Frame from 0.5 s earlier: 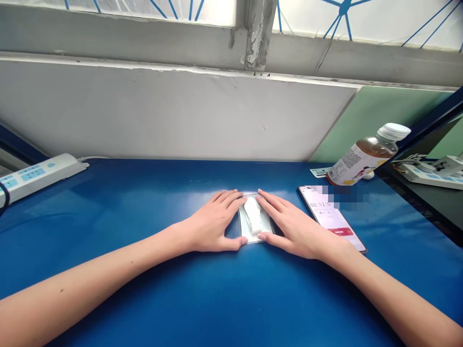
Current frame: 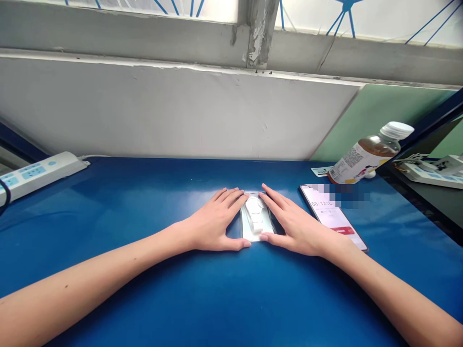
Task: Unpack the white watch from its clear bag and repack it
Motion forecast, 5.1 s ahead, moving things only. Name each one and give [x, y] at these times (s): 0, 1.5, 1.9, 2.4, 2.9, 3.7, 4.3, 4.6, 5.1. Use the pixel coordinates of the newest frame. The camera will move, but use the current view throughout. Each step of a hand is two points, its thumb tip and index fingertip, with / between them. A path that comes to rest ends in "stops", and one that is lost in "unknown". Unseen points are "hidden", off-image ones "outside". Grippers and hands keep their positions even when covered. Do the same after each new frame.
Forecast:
left hand: [249, 247]/[250, 197] [250, 247]/[252, 197] [251, 247]/[251, 197] [251, 246]/[251, 197] [245, 230]/[245, 195] stops

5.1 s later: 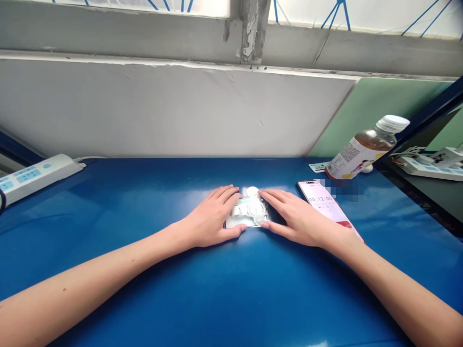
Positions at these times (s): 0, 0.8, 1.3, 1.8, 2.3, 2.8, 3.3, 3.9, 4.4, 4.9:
left hand: [245, 228]/[245, 197] [246, 225]/[240, 195] [240, 231]/[239, 194] [239, 220]/[241, 196] [236, 205]/[238, 189] [239, 222]/[238, 191] [241, 225]/[237, 198] [240, 224]/[241, 197] stops
right hand: [264, 225]/[256, 194] [264, 225]/[258, 192] [269, 229]/[262, 191] [268, 225]/[258, 196] [270, 204]/[264, 198] [269, 207]/[263, 190] [266, 225]/[261, 191] [258, 215]/[257, 195] [267, 207]/[255, 193] [271, 205]/[256, 194]

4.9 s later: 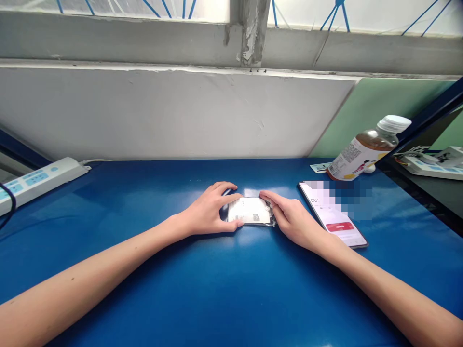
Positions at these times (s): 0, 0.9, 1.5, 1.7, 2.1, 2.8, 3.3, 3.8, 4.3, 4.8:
right hand: [271, 206]/[256, 195] [267, 210]/[261, 204] [265, 215]/[261, 210] [264, 216]/[263, 215] [264, 215]/[261, 215] [265, 215]/[260, 213] [267, 213]/[261, 211] [273, 209]/[266, 203] [269, 218]/[262, 202] [269, 216]/[262, 204]

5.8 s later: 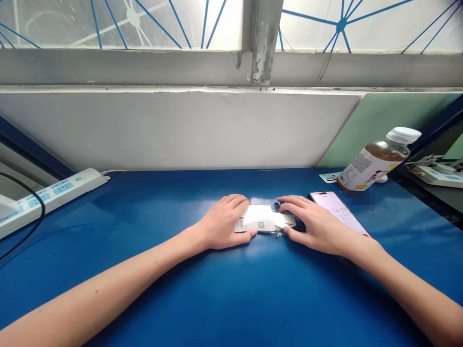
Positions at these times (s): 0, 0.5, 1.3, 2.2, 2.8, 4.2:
white wristwatch: [281, 220] [280, 220] [283, 218] [275, 200] [273, 210] [252, 195]
left hand: [254, 233]/[254, 209] [253, 234]/[253, 210] [251, 234]/[252, 210] [254, 233]/[250, 196] [253, 217]/[259, 192] [272, 206]/[279, 225]
right hand: [285, 227]/[280, 216] [281, 228]/[273, 214] [293, 223]/[283, 218] [293, 208]/[281, 191] [287, 220]/[275, 201] [252, 172]/[240, 178]

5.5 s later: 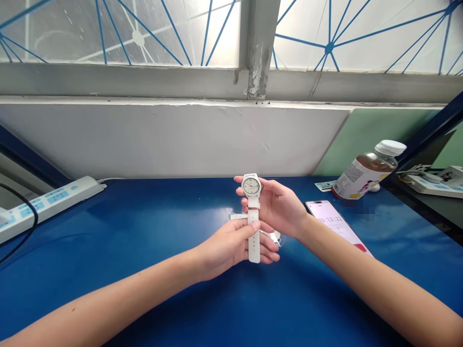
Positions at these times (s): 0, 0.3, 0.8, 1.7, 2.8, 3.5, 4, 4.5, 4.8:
white wristwatch: [252, 206] [261, 213] [261, 206] [253, 190] [260, 210] [260, 209] [257, 206] [248, 199] [266, 229]
left hand: [266, 220]/[273, 233] [266, 219]/[275, 234] [269, 222]/[274, 234] [257, 207]/[262, 198] [275, 230]/[282, 242] [269, 222]/[278, 239] [266, 218]/[274, 232] [246, 212]/[251, 209] [254, 232]/[263, 231]
right hand: [257, 180]/[239, 179] [257, 175]/[251, 183] [252, 185]/[243, 177] [256, 177]/[251, 177] [260, 172]/[234, 187] [262, 169]/[237, 182] [257, 175]/[240, 182] [258, 197]/[246, 193] [277, 240]/[265, 226]

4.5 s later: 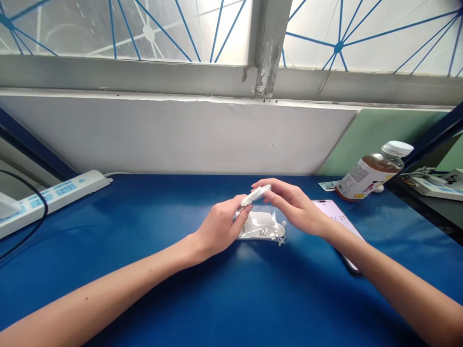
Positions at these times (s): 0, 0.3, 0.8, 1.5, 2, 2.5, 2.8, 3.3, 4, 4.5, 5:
white wristwatch: [255, 196] [271, 226] [285, 217] [288, 224] [283, 223] [277, 224] hidden hidden hidden hidden hidden
left hand: [252, 208]/[256, 206] [260, 228]/[268, 227] [265, 240]/[267, 216] [262, 235]/[263, 217] [263, 236]/[263, 217] [264, 236]/[263, 217] [263, 236]/[263, 217] [265, 249]/[264, 215] stops
right hand: [265, 193]/[252, 190] [283, 236]/[271, 222] [295, 226]/[287, 216] [297, 232]/[286, 223] [295, 227]/[289, 228] [291, 234]/[278, 228] [287, 238]/[278, 228] [292, 230]/[282, 218] [284, 241]/[273, 224] [286, 240]/[270, 226] [285, 244]/[268, 225]

